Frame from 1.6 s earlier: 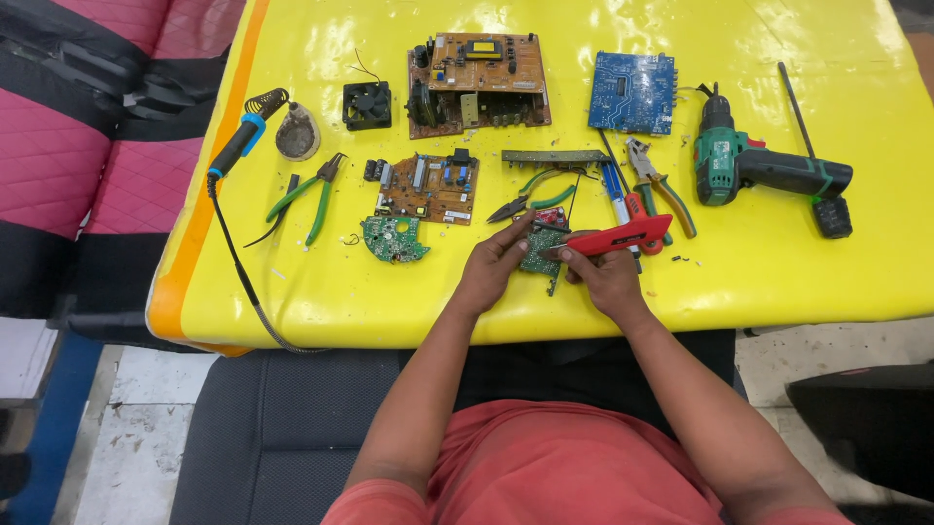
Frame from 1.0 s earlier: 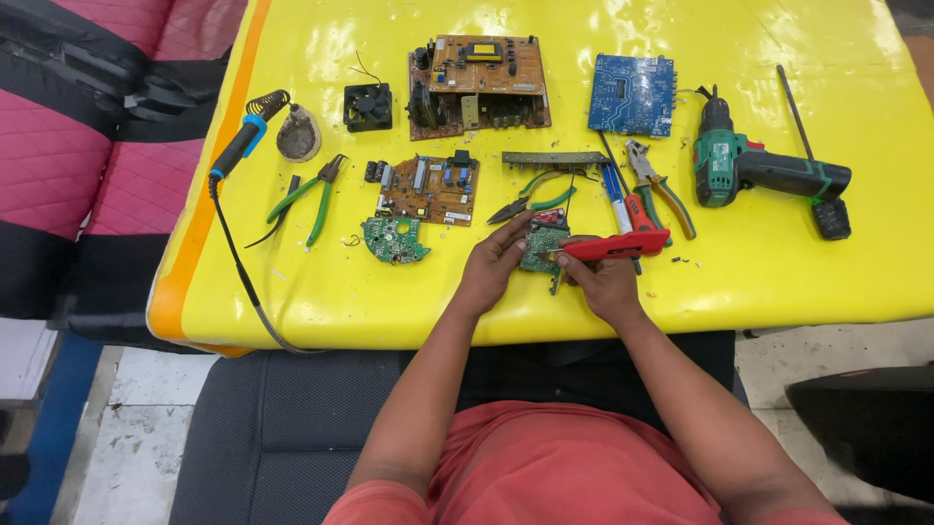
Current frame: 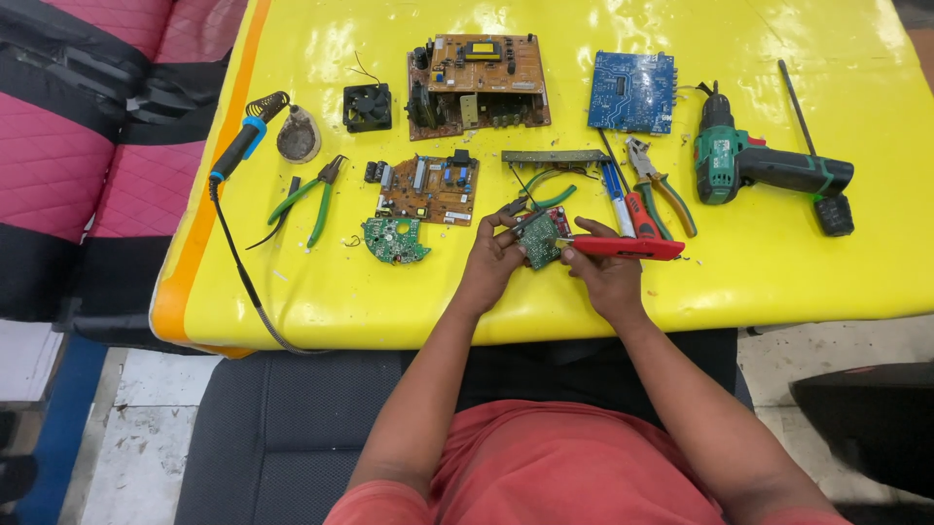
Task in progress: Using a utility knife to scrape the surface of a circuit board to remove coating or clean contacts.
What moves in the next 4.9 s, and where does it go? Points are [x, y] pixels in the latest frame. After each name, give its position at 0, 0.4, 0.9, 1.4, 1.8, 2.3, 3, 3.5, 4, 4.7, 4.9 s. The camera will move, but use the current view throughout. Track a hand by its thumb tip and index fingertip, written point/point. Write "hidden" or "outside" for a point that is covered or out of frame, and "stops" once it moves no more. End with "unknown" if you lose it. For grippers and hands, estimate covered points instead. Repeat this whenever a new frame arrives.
red utility knife: [623, 248] [605, 260] [619, 255] [621, 250] [622, 248] [622, 249] [625, 252] [623, 254] [620, 261] [609, 269] [618, 263]
left hand: [524, 251]/[514, 226] [529, 252]/[514, 225] [526, 251]/[524, 210] [529, 253]/[525, 215] [533, 254]/[530, 207] [534, 257]/[528, 209] stops
right hand: [566, 252]/[580, 221] [550, 264]/[554, 245] [561, 253]/[569, 231] [564, 252]/[569, 238] [568, 253]/[571, 243] [565, 253]/[569, 240] [560, 255]/[569, 242] [558, 254]/[568, 243] [562, 254]/[571, 235] [556, 255]/[559, 243] [563, 249]/[568, 238]

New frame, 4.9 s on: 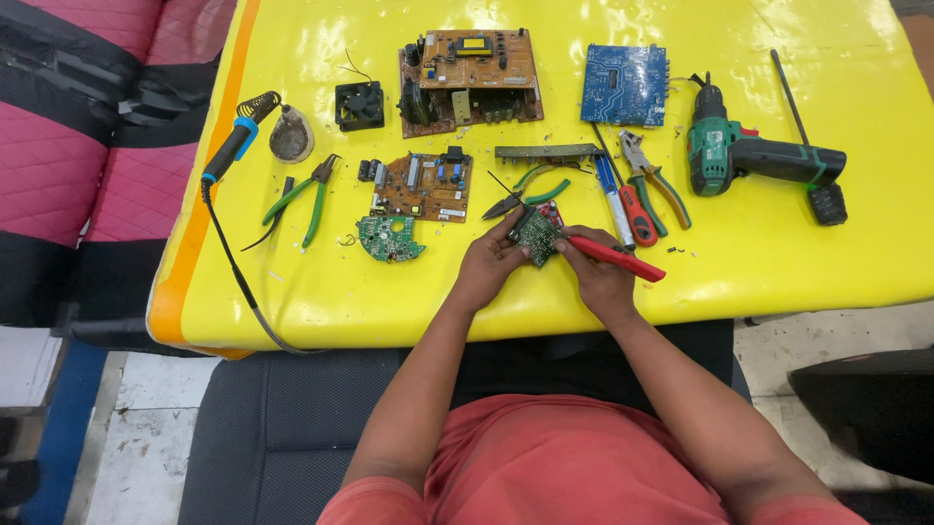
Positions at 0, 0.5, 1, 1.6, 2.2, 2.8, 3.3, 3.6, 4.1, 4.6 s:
red utility knife: [613, 257] [613, 255] [616, 249] [618, 249] [618, 249] [615, 249] [629, 244] [609, 257] [589, 274] [602, 268]
right hand: [558, 244]/[563, 233] [556, 245]/[562, 234] [554, 244]/[561, 234] [555, 243]/[562, 233] [556, 245]/[562, 234] [553, 246]/[560, 235] [575, 236]/[579, 214] [553, 245]/[558, 225] [539, 259]/[540, 244] [552, 250]/[553, 234]

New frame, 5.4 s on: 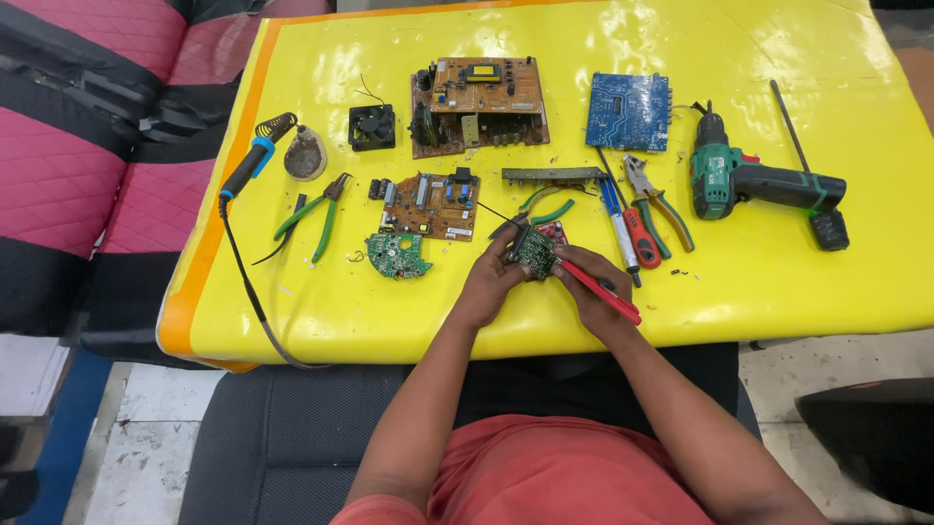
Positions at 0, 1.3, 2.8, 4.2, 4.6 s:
red utility knife: [598, 290] [597, 292] [614, 285] [599, 311] [598, 309]
small square green circuit board: [534, 251] [533, 251] [535, 250] [546, 267] [549, 265]
left hand: [529, 271]/[520, 226] [531, 272]/[521, 219] [541, 276]/[521, 218] [557, 283]/[530, 258] [547, 274]/[541, 243]

